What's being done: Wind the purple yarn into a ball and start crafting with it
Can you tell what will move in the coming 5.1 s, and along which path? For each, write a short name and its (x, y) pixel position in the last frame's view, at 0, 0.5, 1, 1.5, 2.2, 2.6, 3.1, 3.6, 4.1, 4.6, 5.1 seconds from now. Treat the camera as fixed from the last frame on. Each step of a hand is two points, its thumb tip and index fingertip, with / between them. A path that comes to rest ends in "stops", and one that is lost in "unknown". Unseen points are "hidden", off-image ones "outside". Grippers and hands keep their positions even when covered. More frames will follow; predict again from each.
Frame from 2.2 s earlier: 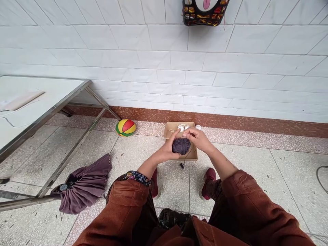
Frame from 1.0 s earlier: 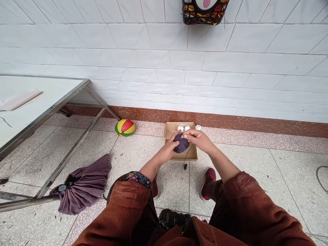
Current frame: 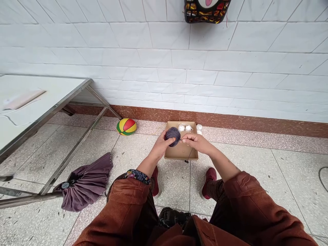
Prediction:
purple yarn ball: (173, 136) (183, 147) (173, 137) (185, 147) (175, 136) (182, 146) (175, 137) (172, 136) (182, 145) (173, 136) (186, 151)
left hand: (176, 138)/(174, 129) (182, 154)/(186, 132) (177, 139)/(175, 131) (184, 155)/(187, 133) (175, 139)/(176, 129) (185, 153)/(183, 133) (176, 144)/(177, 129) (177, 138)/(174, 130) (179, 153)/(186, 132) (174, 139)/(174, 129) (185, 159)/(188, 133)
right hand: (182, 141)/(181, 144) (185, 136)/(186, 140) (182, 143)/(182, 146) (185, 135)/(186, 139) (183, 140)/(185, 144) (183, 140)/(184, 143) (183, 138)/(185, 142) (181, 146)/(181, 149) (185, 134)/(186, 139) (181, 142)/(182, 146) (184, 136)/(186, 140)

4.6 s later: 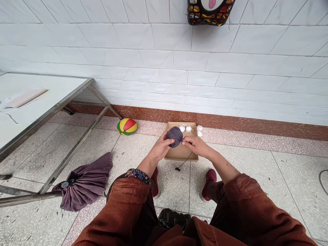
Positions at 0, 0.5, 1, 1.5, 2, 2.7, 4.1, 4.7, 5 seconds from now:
purple yarn ball: (174, 137) (187, 152) (175, 136) (186, 150) (175, 136) (183, 144) (173, 134) (185, 149) (175, 135)
left hand: (175, 140)/(175, 130) (186, 161)/(189, 134) (175, 141)/(176, 131) (185, 158)/(188, 132) (176, 139)/(176, 130) (181, 152)/(186, 132) (175, 139)/(174, 127) (182, 157)/(187, 131) (174, 141)/(176, 128)
right hand: (182, 143)/(183, 147) (185, 137)/(187, 141) (184, 140)/(184, 144) (187, 134)/(187, 137) (182, 143)/(183, 146) (187, 136)/(188, 140) (183, 141)/(183, 145) (188, 133)/(189, 137) (184, 140)/(185, 144)

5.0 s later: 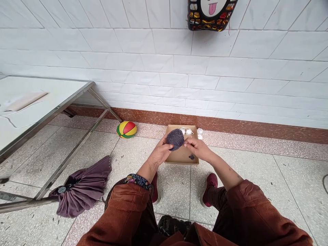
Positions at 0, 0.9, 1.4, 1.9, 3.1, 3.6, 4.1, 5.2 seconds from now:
purple yarn ball: (175, 139) (178, 144) (171, 137) (183, 152) (167, 135) (154, 129) (133, 125) (171, 159)
left hand: (174, 146)/(176, 132) (175, 150)/(181, 135) (173, 141)/(171, 130) (178, 155)/(185, 137) (162, 139)/(166, 128) (149, 133)/(152, 126) (129, 130)/(131, 124) (172, 163)/(172, 150)
right hand: (185, 145)/(186, 149) (187, 142)/(187, 146) (183, 149)/(184, 151) (187, 139)/(188, 144) (189, 137)/(186, 135) (192, 136)/(197, 125) (204, 145)/(198, 137) (183, 163)/(179, 165)

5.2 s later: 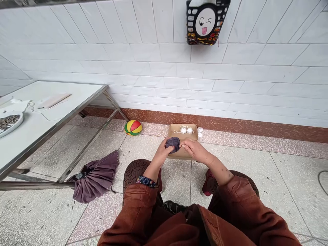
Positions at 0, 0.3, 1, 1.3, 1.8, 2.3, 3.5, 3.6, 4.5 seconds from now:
purple yarn ball: (173, 144) (179, 157) (182, 172) (183, 179) (173, 162) (185, 190) (171, 164) (169, 163) (173, 166)
left hand: (174, 147)/(174, 138) (173, 157)/(182, 145) unknown
right hand: (182, 146)/(179, 148) (184, 146)/(181, 148) (184, 170)/(185, 170) (189, 168)/(187, 169) (190, 184)/(191, 186) (194, 170)/(194, 173) (185, 184)/(182, 185) (187, 186)/(184, 186) (185, 176)/(184, 179)

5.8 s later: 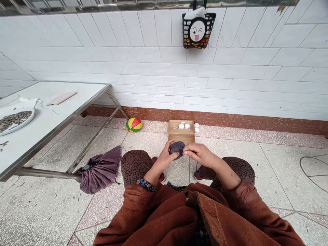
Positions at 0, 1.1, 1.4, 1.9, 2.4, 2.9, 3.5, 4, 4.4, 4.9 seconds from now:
purple yarn ball: (177, 149) (176, 151) (179, 157) (162, 143) (148, 138) (157, 139) (171, 146) (177, 152) (176, 150) (169, 152)
left hand: (179, 153)/(176, 141) (177, 155)/(175, 141) (173, 159)/(183, 146) (155, 147)/(163, 138) (142, 143)/(147, 136) (153, 144)/(156, 133) (171, 148)/(173, 142) (175, 156)/(179, 141) (178, 158)/(176, 142) (164, 155)/(173, 145)
right hand: (184, 152)/(183, 155) (184, 152)/(183, 154) (187, 149)/(187, 153) (187, 152)/(184, 153) (205, 146)/(206, 148) (205, 151)/(207, 154) (182, 158)/(180, 162) (185, 147)/(184, 153) (183, 159)/(182, 163) (185, 157)/(184, 156)

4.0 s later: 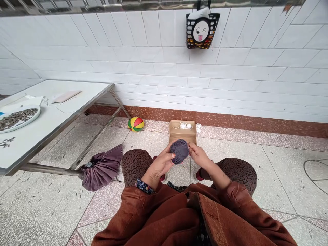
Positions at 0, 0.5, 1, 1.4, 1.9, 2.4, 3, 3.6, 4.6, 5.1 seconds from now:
purple yarn ball: (179, 151) (177, 150) (171, 151) (166, 147) (134, 138) (112, 137) (176, 146) (183, 161) (175, 153) (170, 145)
left hand: (176, 155)/(181, 141) (179, 157)/(177, 141) (165, 154)/(175, 144) (158, 149)/(167, 141) (126, 142)/(131, 137) (102, 144)/(108, 137) (169, 145)/(172, 141) (179, 163)/(183, 145) (171, 157)/(179, 140) (168, 148)/(170, 138)
right hand: (186, 146)/(185, 152) (184, 159)/(183, 162) (186, 156)/(185, 155) (197, 147)/(191, 148) (207, 149)/(209, 151) (213, 149)/(212, 149) (188, 146)/(190, 135) (184, 147)/(183, 152) (187, 143)/(185, 150) (189, 149)/(186, 141)

